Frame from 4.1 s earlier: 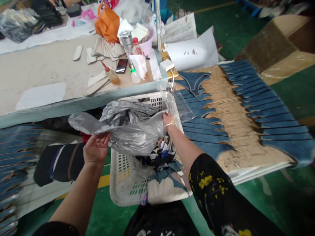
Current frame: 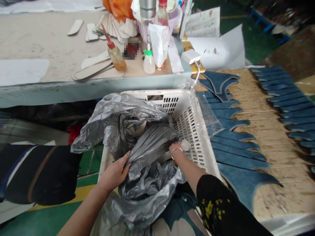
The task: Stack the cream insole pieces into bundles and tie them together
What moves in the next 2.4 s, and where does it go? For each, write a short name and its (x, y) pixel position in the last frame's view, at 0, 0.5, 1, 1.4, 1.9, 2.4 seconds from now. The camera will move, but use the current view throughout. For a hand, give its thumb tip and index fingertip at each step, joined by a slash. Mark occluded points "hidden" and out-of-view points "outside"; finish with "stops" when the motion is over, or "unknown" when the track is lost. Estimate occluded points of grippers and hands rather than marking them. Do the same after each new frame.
gray plastic bag: (148, 176) (152, 173) (150, 178) (152, 171) (152, 220) (162, 231)
cream insole pieces: hidden (147, 124) (141, 128) (151, 127) stops
left hand: (130, 165)/(129, 152) (131, 175)/(137, 172) (131, 167)/(135, 167) (123, 149)/(128, 151) (88, 189)/(98, 169) (93, 202)/(92, 183)

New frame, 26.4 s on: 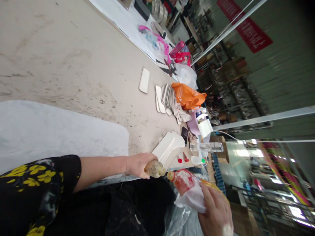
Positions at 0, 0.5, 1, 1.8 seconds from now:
large red-labeled glue bottle with white wrap: (190, 188) (190, 189) (192, 191) (198, 193)
right hand: (203, 201)/(201, 186) (208, 206)/(202, 187) (208, 206)/(204, 188) (216, 208)/(211, 191)

